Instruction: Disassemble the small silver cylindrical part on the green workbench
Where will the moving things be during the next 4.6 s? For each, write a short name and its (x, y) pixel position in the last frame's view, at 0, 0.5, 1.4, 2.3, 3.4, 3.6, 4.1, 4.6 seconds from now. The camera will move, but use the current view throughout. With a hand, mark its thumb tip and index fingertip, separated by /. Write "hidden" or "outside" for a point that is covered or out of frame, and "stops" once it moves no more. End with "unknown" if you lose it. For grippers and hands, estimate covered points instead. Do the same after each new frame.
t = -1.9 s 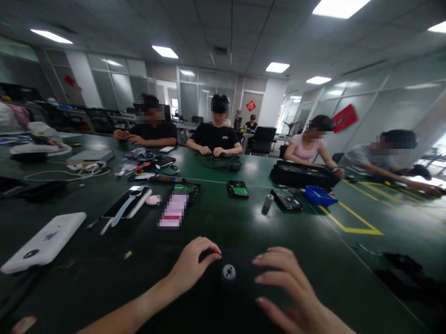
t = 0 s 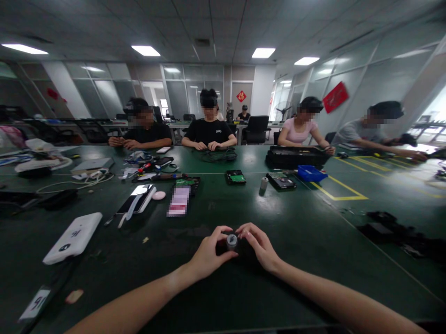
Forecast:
right hand: (247, 232)/(240, 238) (235, 232)/(233, 232) (242, 234)/(239, 231) (238, 249)/(235, 239) (249, 253)/(245, 243) (244, 238)/(242, 234) (231, 239)/(226, 234) (235, 244)/(231, 231)

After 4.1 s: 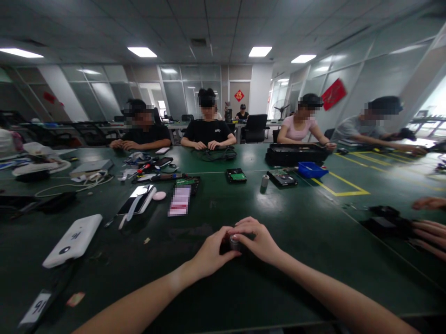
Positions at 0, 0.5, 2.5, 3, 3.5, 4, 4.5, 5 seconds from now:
right hand: (234, 237)/(229, 233) (238, 241)/(234, 228) (238, 239)/(236, 234) (237, 238)/(235, 232) (237, 242)/(232, 228) (239, 237)/(237, 221) (250, 237)/(249, 233) (250, 242)/(249, 236)

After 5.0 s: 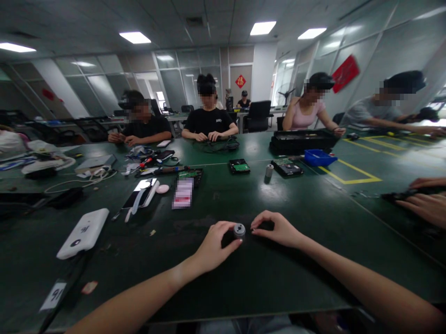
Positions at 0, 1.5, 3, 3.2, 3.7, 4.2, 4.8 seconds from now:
right hand: (254, 233)/(253, 227) (246, 222)/(242, 219) (239, 228)/(236, 225) (239, 232)/(235, 223) (242, 229)/(237, 218) (248, 216)/(244, 218) (254, 234)/(253, 229)

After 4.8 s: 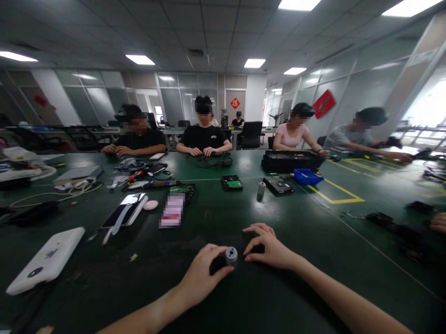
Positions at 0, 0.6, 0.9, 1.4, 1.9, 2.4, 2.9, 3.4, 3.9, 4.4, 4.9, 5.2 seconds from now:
right hand: (246, 259)/(245, 253) (236, 244)/(232, 250) (239, 245)/(237, 234) (244, 247)/(243, 244) (244, 253)/(242, 251) (233, 249)/(232, 247) (233, 247)/(233, 243) (230, 260)/(226, 247) (240, 243)/(240, 236) (247, 263)/(244, 255) (230, 254)/(230, 243) (229, 254)/(230, 245)

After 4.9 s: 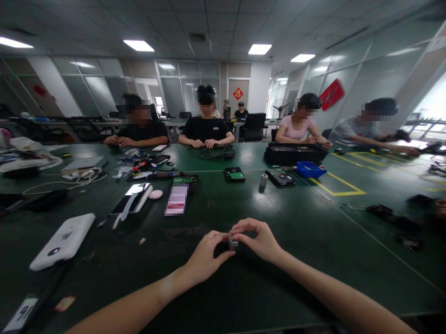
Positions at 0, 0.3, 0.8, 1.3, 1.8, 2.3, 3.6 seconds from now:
right hand: (234, 238)/(233, 229) (233, 238)/(233, 231) (244, 222)/(243, 217) (241, 236)/(239, 234) (249, 225)/(242, 236) (261, 220)/(244, 225) (261, 217)/(245, 222)

